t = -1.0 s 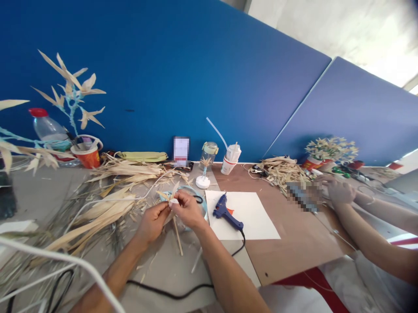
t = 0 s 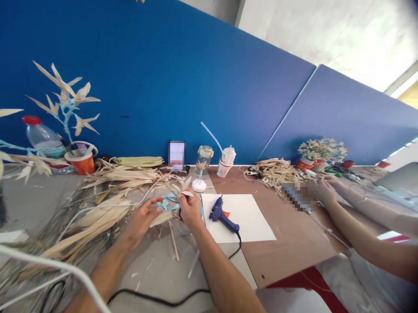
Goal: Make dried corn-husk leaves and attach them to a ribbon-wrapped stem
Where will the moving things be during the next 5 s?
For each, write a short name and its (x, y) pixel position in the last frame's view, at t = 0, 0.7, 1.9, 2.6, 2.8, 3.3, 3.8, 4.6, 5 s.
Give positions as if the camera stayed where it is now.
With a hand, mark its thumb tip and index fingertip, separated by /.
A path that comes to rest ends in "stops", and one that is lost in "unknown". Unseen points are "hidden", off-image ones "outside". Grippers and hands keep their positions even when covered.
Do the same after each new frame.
corn-husk leaf cluster: (161, 213) (160, 210) (160, 212) (157, 210) (155, 208) (150, 205) stops
left hand: (164, 207)/(164, 200) (163, 206)/(164, 207) (165, 208)/(164, 210) (161, 207)/(162, 206) (159, 205)/(159, 207) (153, 201)/(152, 203) stops
right hand: (180, 196)/(179, 199) (165, 208)/(160, 209) (173, 200)/(176, 195) (179, 196)/(182, 192) (186, 190)/(187, 195) (186, 192)/(187, 199) (182, 211)/(187, 202) (183, 211)/(183, 204) (182, 209)/(181, 200)

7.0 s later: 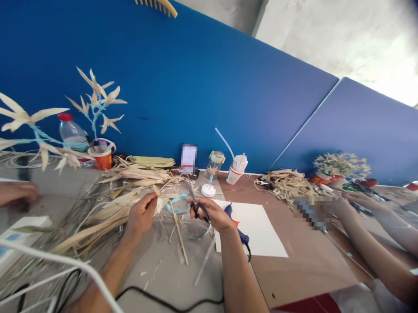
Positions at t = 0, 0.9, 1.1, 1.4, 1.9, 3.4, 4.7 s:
black-handled scissors: (197, 205) (190, 218) (191, 220) stops
right hand: (196, 207)/(187, 200) (198, 226)/(186, 226) (201, 230)/(187, 230) (202, 230)/(188, 232) (200, 231)/(187, 234) (202, 231)/(189, 235) (200, 230)/(187, 231)

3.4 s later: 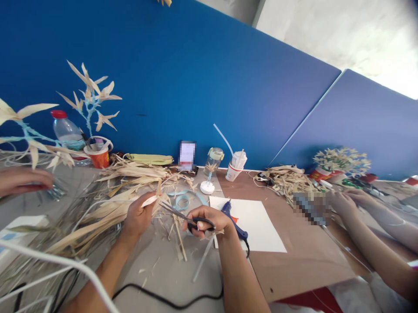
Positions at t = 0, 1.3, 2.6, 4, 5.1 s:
right hand: (199, 228)/(187, 232) (197, 227)/(185, 228) (198, 230)/(188, 228) (191, 221)/(181, 218) (190, 222)/(182, 222)

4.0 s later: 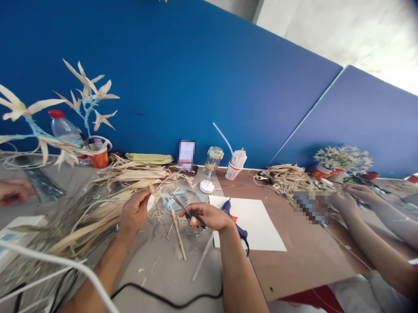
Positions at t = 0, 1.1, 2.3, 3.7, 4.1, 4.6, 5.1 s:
corn-husk leaf cluster: (153, 196) (155, 197) (158, 198) (177, 214) (171, 206) (168, 204) (167, 206)
black-handled scissors: (187, 211) (186, 212) (190, 197) hidden hidden (196, 198) (196, 198)
left hand: (150, 196)/(153, 193) (152, 197)/(156, 195) (157, 196)/(157, 192) (179, 212)/(180, 212) (173, 203)/(172, 202) (170, 202)/(169, 200) (169, 201)/(167, 199)
right hand: (190, 221)/(180, 218) (189, 222)/(181, 221) (191, 205)/(191, 196) (178, 202)/(182, 206) (186, 192)/(181, 198) (171, 205)/(176, 209) (175, 204)/(179, 206)

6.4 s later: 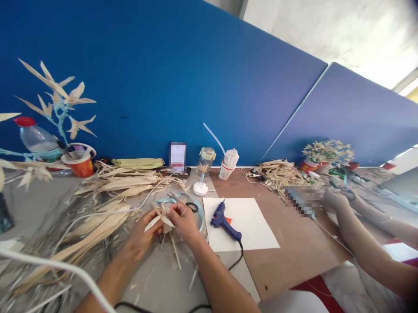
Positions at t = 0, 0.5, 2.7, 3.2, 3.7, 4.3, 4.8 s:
corn-husk leaf cluster: (161, 219) (151, 214) (150, 216) (144, 212) (125, 209) (126, 211) (124, 213)
black-handled scissors: (189, 206) (189, 206) (174, 208) (178, 209) (153, 233) (151, 228) (150, 228)
left hand: (168, 217)/(167, 215) (161, 211)/(159, 211) (164, 212)/(158, 213) (158, 208)/(154, 209) (136, 202)/(135, 205) (139, 201)/(139, 211) (138, 201)/(138, 212)
right hand: (168, 210)/(171, 214) (179, 202)/(179, 207) (166, 215)/(171, 200) (167, 212)/(170, 202) (147, 242)/(156, 224) (151, 238)/(149, 235) (150, 238)/(148, 236)

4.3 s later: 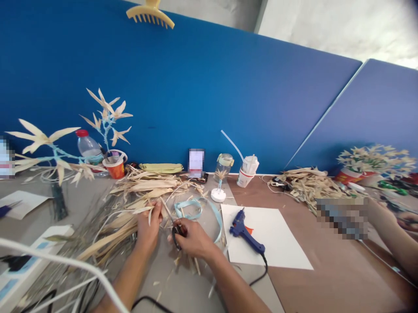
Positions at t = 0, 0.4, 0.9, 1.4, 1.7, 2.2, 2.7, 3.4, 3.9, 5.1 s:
corn-husk leaf cluster: (152, 210) (150, 211) (149, 211) (154, 211) (155, 211) (154, 212) (156, 212) (171, 218) (169, 216) (153, 210)
black-handled scissors: (174, 226) (175, 226) (175, 226) (177, 225) (178, 223) (177, 224) (178, 223) (195, 209) (199, 206) (190, 217)
right hand: (172, 238)/(171, 234) (171, 237)/(170, 235) (173, 235)/(171, 233) (173, 234)/(172, 229) (173, 233)/(172, 227) (171, 234)/(170, 229) (173, 231)/(170, 227) (186, 214)/(192, 204) (193, 210)/(197, 201) (186, 220)/(185, 215)

